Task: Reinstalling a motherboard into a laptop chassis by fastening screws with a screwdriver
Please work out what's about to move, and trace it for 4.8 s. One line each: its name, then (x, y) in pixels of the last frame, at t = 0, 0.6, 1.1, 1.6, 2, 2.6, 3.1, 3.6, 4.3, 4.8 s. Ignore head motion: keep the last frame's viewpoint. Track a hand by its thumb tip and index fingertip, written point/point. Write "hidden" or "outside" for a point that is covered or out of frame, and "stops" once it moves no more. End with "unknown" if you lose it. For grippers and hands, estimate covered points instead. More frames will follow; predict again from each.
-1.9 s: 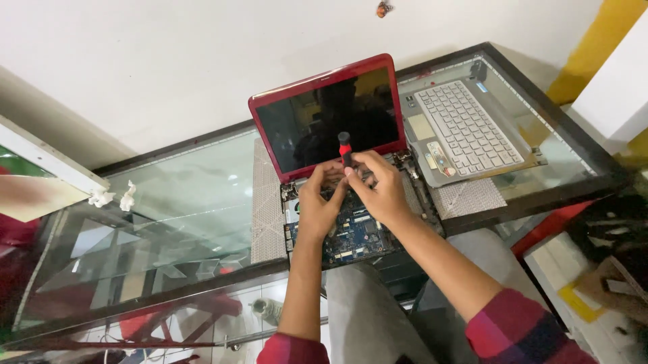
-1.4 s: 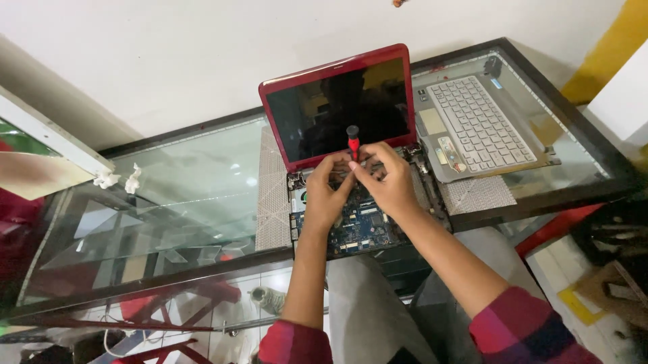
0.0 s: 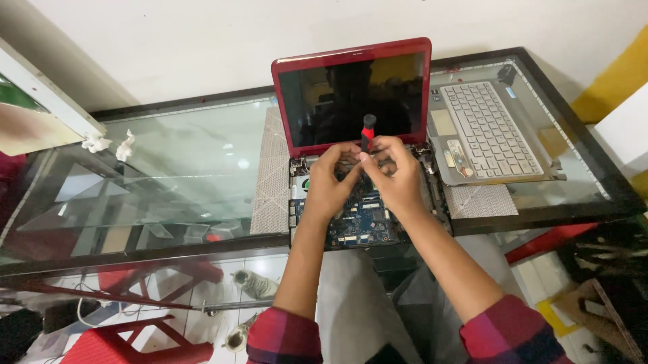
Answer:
red and black screwdriver: (367, 140) (368, 141) (365, 142) (367, 140) (369, 145) (361, 142) (366, 144) (361, 145) (366, 143) (353, 141)
right hand: (362, 155)/(372, 145) (361, 153)/(371, 145) (361, 154)/(370, 145) (365, 154)/(373, 144) (357, 157)/(370, 147) (359, 156)/(367, 145) (360, 156)/(367, 147) (358, 157)/(367, 146) (367, 154)/(369, 143) (395, 96)/(390, 71)

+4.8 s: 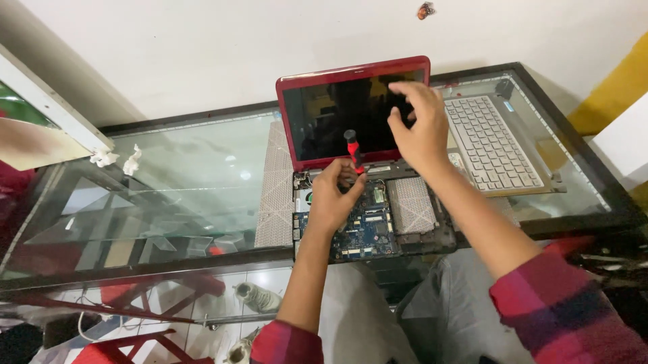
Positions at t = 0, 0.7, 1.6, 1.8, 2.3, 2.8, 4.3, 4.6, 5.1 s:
red and black screwdriver: (355, 155) (355, 157) (367, 155) (366, 160) (370, 161) (373, 163) (377, 161) stops
left hand: (364, 177)/(358, 169) (364, 178)/(357, 172) (369, 182)/(364, 169) stops
right hand: (395, 111)/(390, 88) (388, 114)/(391, 78) (363, 170)/(374, 141) (359, 171)/(368, 150) (363, 173)/(370, 156) (366, 175)/(377, 162) (369, 174)/(377, 161) (371, 174)/(381, 163) (372, 172)/(377, 159)

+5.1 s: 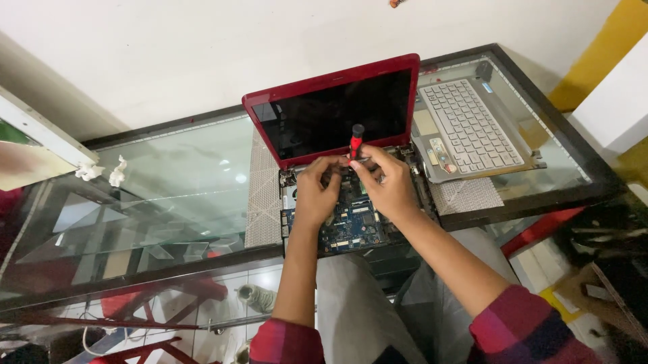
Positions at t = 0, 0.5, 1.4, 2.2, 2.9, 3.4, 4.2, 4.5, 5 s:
red and black screwdriver: (354, 149) (357, 146) (361, 153) (384, 140) (338, 155) (321, 168) (307, 157) (296, 174) (306, 169)
left hand: (340, 172)/(349, 163) (351, 173)/(351, 161) (356, 175)/(348, 164) (249, 168)/(254, 165) (287, 179)/(292, 173) (296, 183)/(302, 176) (320, 183)/(312, 161) (319, 183)/(313, 170) (325, 188)/(321, 179)
right hand: (353, 163)/(356, 150) (352, 160)/(355, 145) (353, 163)/(359, 153) (369, 150)/(378, 136) (325, 170)/(328, 154) (314, 177)/(313, 163) (306, 176)/(310, 160) (308, 184)/(313, 167) (306, 185)/(310, 175)

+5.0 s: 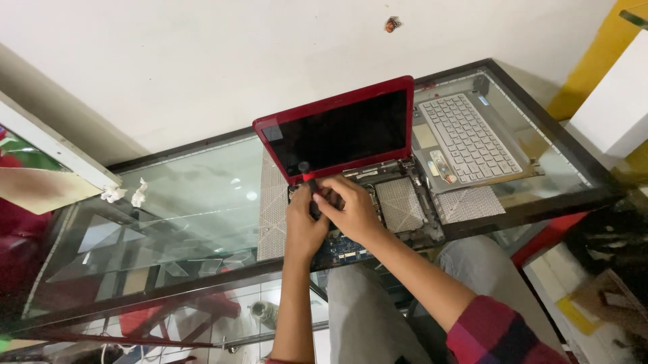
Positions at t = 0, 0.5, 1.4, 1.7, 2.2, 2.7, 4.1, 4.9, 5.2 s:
red and black screwdriver: (311, 183) (324, 179) (330, 180) (320, 181) stops
right hand: (312, 198)/(315, 188) (315, 196)/(324, 183) (319, 197)/(330, 179) (319, 197)/(323, 182) (319, 195)/(323, 182) stops

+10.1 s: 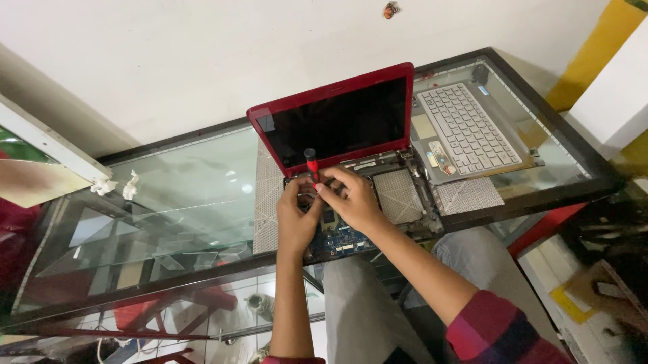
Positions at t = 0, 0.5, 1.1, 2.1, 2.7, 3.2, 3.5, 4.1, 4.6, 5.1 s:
red and black screwdriver: (314, 172) (317, 167) (321, 168) (316, 171) (316, 173) (293, 190) (284, 190) (287, 188) stops
left hand: (324, 193)/(316, 180) (325, 193)/(315, 179) (266, 190)/(282, 182) (235, 205)/(253, 195) (249, 211)/(258, 206) (260, 208)/(265, 204) (263, 208)/(269, 205) stops
right hand: (315, 188)/(317, 178) (316, 187)/(317, 177) (314, 189)/(313, 185) (314, 193)/(319, 192) (307, 190)/(307, 184) (289, 204)/(287, 194) (284, 204)/(284, 197) stops

